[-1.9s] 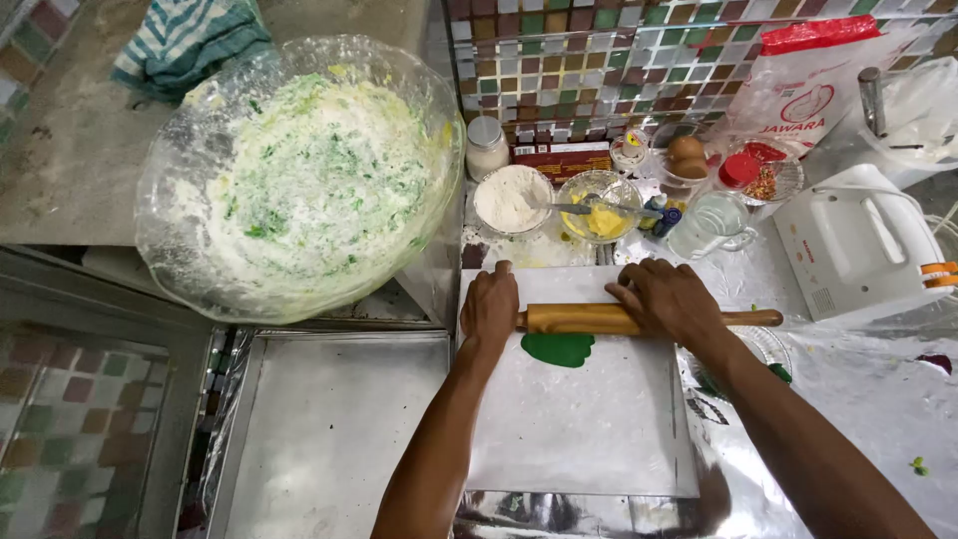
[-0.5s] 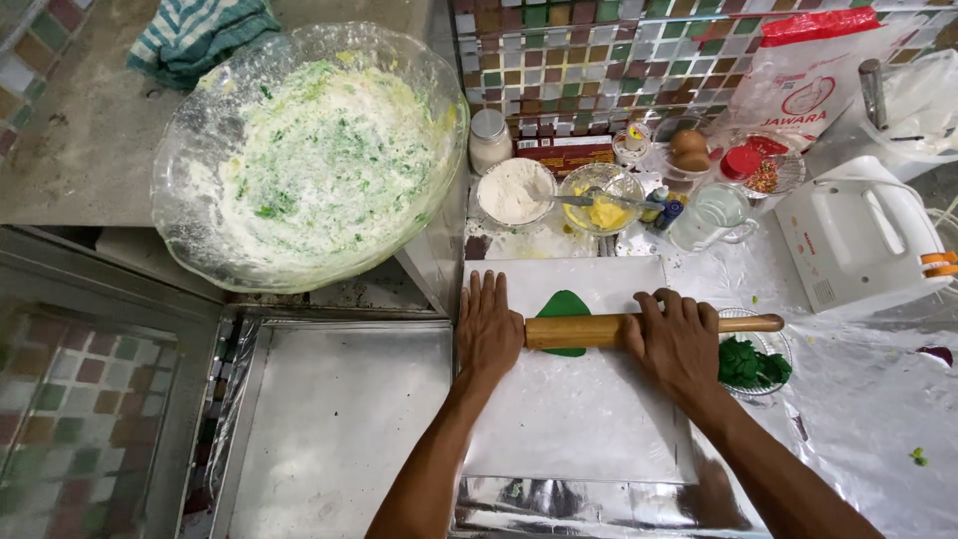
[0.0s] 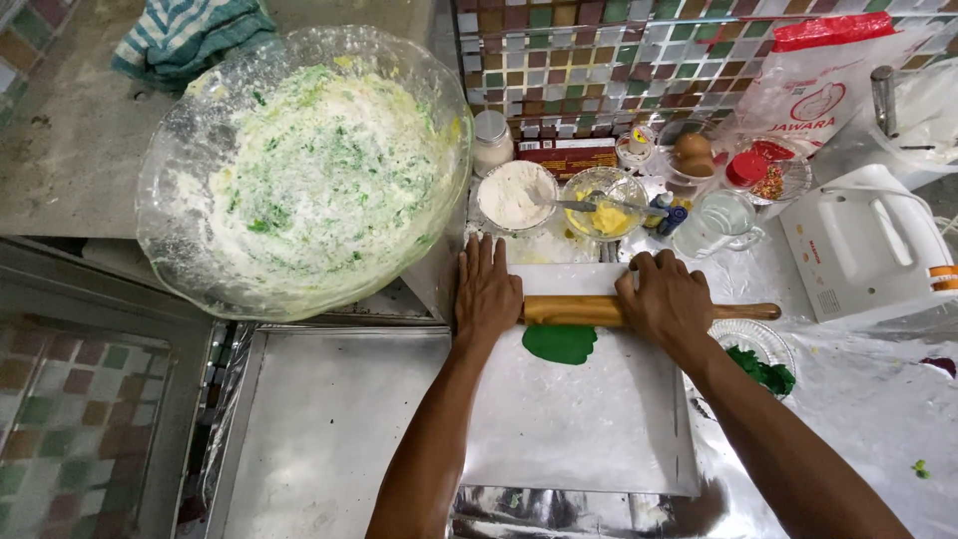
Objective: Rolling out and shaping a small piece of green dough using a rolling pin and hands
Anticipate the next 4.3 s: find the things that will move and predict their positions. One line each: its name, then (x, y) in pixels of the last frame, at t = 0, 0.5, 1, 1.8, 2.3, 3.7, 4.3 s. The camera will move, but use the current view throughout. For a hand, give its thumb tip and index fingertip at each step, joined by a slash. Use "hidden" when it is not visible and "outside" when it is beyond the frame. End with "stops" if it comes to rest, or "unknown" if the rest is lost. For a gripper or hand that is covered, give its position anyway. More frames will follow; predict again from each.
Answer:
wooden rolling pin: (611, 310) (609, 328) (615, 356) (611, 317) (612, 301) (607, 352) (605, 317)
left hand: (511, 276)/(502, 241) (507, 299)/(505, 262) (509, 341)/(500, 305) (511, 285)/(504, 251) (513, 265)/(510, 254) (508, 323)/(503, 290) (510, 283)/(500, 248)
right hand: (628, 274)/(635, 271) (626, 314)/(632, 298) (627, 370)/(629, 332) (618, 279)/(623, 262) (615, 251)/(627, 265) (614, 352)/(627, 310) (604, 278)/(623, 253)

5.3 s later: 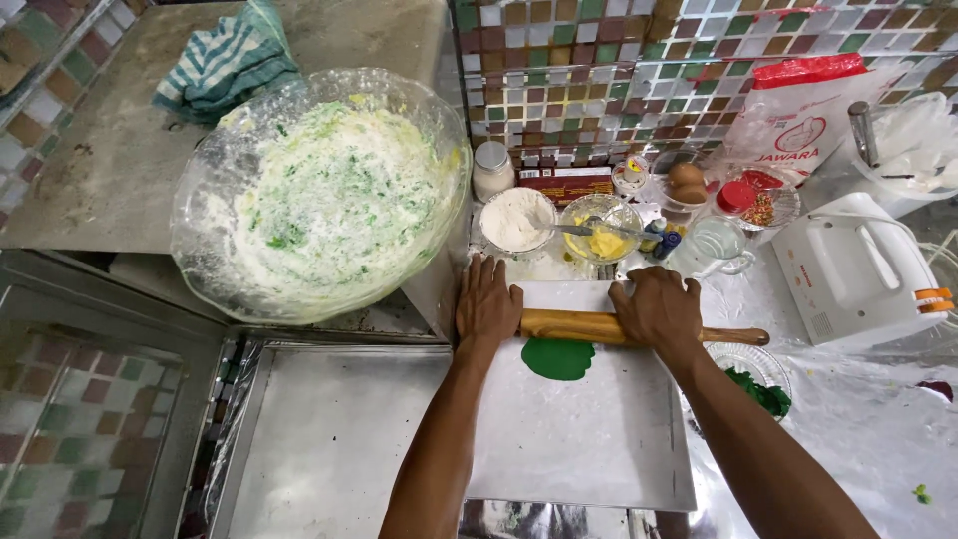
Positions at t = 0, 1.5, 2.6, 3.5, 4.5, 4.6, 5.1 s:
wooden rolling pin: (605, 328) (603, 338) (603, 323) (607, 383) (602, 321) stops
left hand: (514, 289)/(501, 264) (509, 307)/(497, 273) (513, 286)/(500, 263) (504, 357)/(494, 322) (510, 284)/(496, 259) stops
right hand: (614, 285)/(630, 279) (606, 303)/(622, 282) (613, 288)/(622, 276) (610, 392)/(632, 356) (608, 291)/(613, 279) (607, 287)/(614, 286) (603, 268)/(617, 282)

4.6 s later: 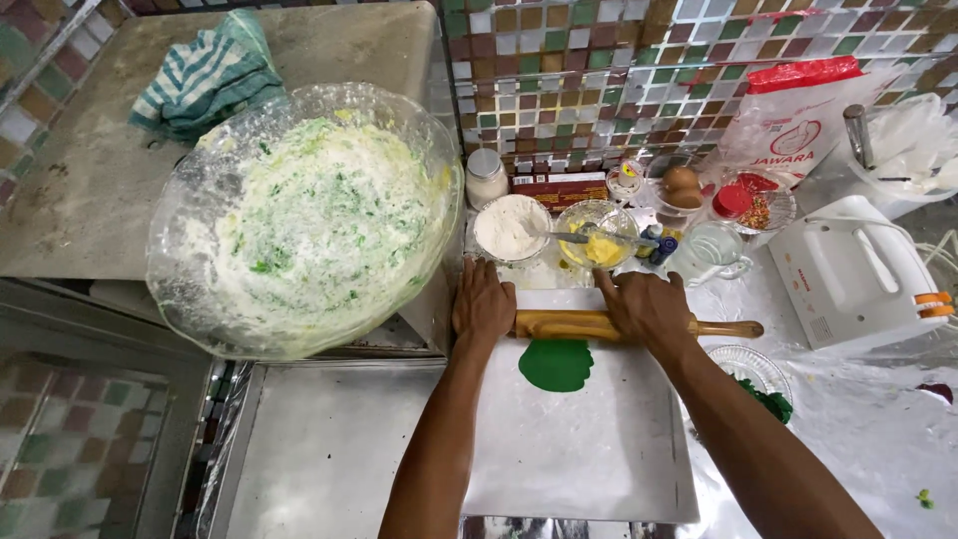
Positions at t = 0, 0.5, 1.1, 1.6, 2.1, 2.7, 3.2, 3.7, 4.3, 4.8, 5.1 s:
wooden rolling pin: (599, 325) (598, 329) (592, 362) (600, 370) (595, 346) (600, 328) (598, 334) (602, 374) (591, 354) (594, 327) (596, 322)
left hand: (505, 287)/(492, 266) (504, 291)/(493, 270) (510, 317)/(488, 295) (542, 343)/(513, 312) (532, 308)/(508, 285) (524, 277)/(521, 281) (525, 291)/(522, 276) (529, 364)/(514, 329) (532, 327)/(509, 304) (525, 284)/(506, 271) (520, 274)/(509, 270)
right hand: (604, 295)/(611, 294) (600, 276)/(614, 290) (602, 347)/(619, 319) (597, 366)/(617, 330) (596, 317)/(610, 299) (596, 282)/(611, 289) (600, 295)/(615, 285) (601, 381)/(616, 339) (595, 337)/(612, 309) (594, 290)/(603, 287) (594, 299)/(603, 288)

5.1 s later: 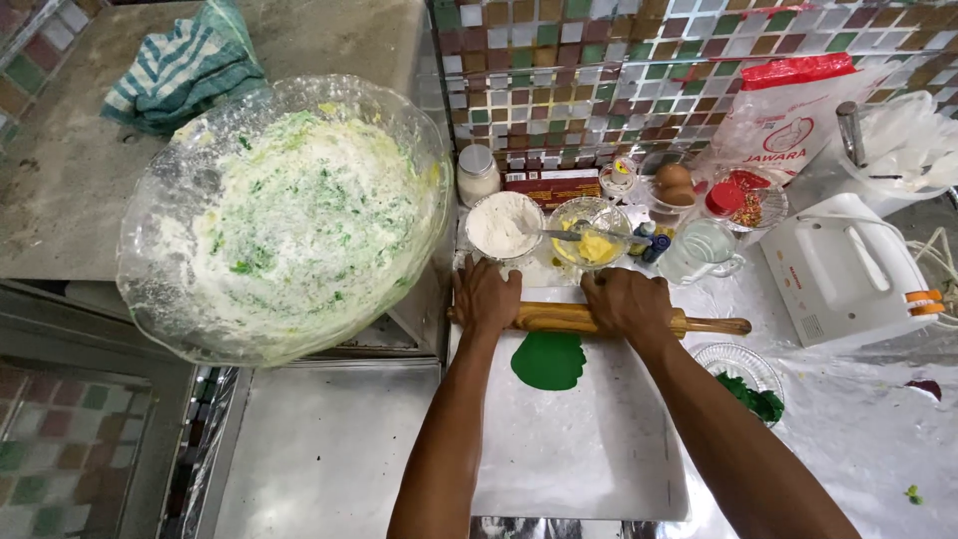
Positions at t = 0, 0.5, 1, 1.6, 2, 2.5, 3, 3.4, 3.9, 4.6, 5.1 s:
wooden rolling pin: (590, 319) (588, 326) (584, 358) (588, 367) (581, 336) (582, 313) (586, 312) (585, 341) (594, 378) (595, 373) (600, 323)
left hand: (513, 271)/(502, 266) (517, 284)/(509, 275) (519, 333)/(504, 302) (523, 355)/(497, 321) (521, 307)/(494, 279) (507, 277)/(501, 289) (504, 272)/(499, 290) (512, 320)/(505, 296) (519, 367)/(502, 329) (542, 387)/(507, 338) (557, 407)/(542, 363)
right hand: (588, 296)/(596, 285) (586, 291)/(599, 287) (593, 349)/(599, 318) (586, 372)/(598, 331) (577, 307)/(591, 289) (578, 269)/(600, 300) (576, 269)/(598, 291) (577, 328)/(590, 298) (588, 410)/(596, 364) (609, 385)/(610, 357) (598, 353)/(593, 320)

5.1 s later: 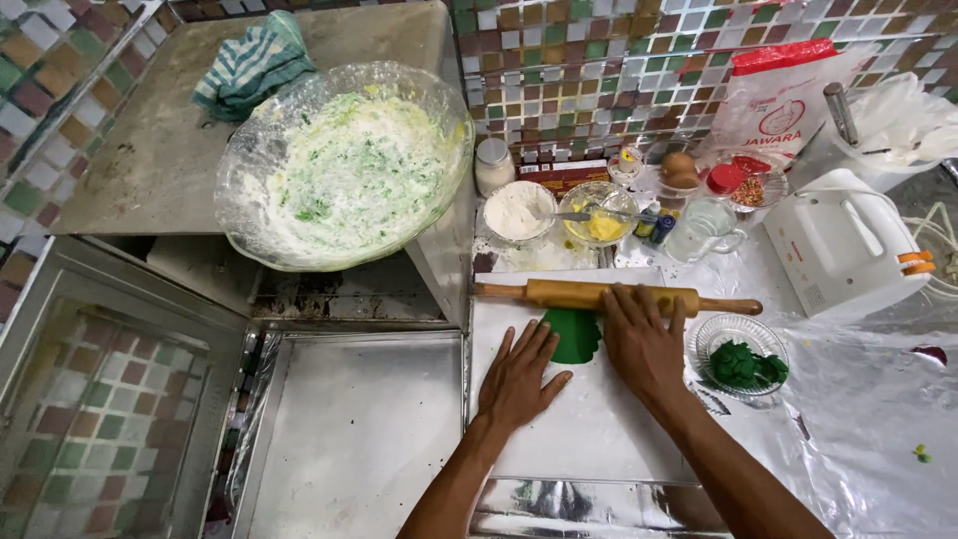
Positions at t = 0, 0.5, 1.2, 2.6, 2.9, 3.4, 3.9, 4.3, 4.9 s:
wooden rolling pin: (611, 296) (610, 282) (616, 279) (616, 268) (616, 267) (614, 266) (612, 270) (618, 291) (618, 291)
left hand: (572, 375)/(557, 336) (560, 369)/(561, 359) (594, 388)/(591, 351) (568, 301)/(566, 296) (569, 296)/(566, 300) (570, 316)/(572, 308) (574, 316)/(577, 308) (570, 300)/(569, 293) (570, 343)/(559, 322)
right hand: (610, 325)/(605, 294) (627, 312)/(614, 278) (626, 314)/(618, 270) (619, 310)/(622, 265) (619, 311)/(620, 267) (619, 310)/(616, 267) (617, 312)/(615, 270) (576, 350)/(586, 305) (594, 329)/(594, 312)

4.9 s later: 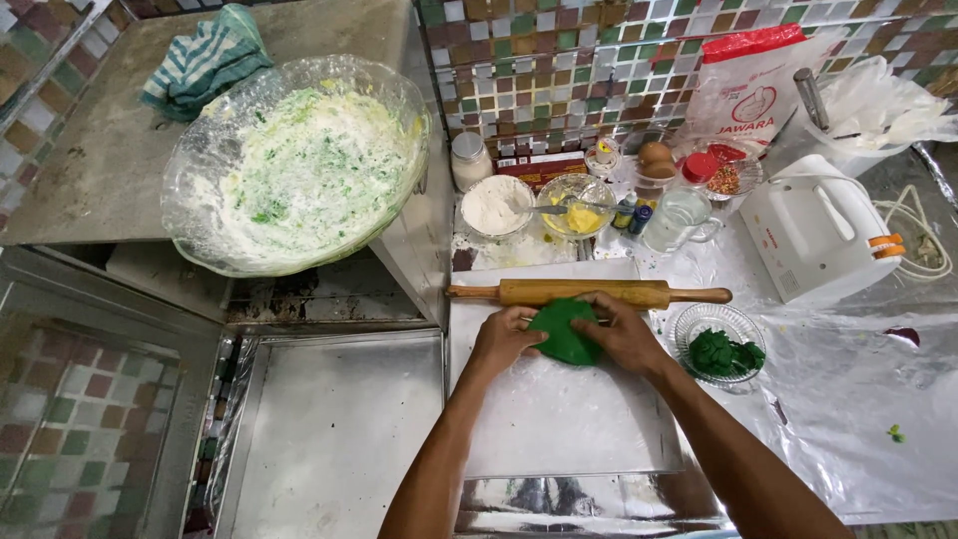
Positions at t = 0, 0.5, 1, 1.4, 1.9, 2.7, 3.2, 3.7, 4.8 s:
wooden rolling pin: (587, 292) (587, 292) (587, 292) (585, 302) (591, 353) (586, 342) (581, 309) (582, 304) (577, 341)
left hand: (549, 337)/(539, 316) (540, 321)/(546, 307) (522, 347)/(533, 345) (569, 393)/(574, 355) (518, 325)/(516, 312) (500, 298)/(500, 308) (498, 268)/(499, 278) (494, 268)/(492, 258) (496, 313)/(487, 287)
right hand: (572, 323)/(571, 305) (583, 311)/(570, 294) (582, 360)/(567, 346) (588, 316)/(582, 272) (600, 358)/(588, 323) (597, 323)/(599, 313) (588, 274)/(607, 278) (595, 259)/(616, 263) (598, 326)/(612, 308)

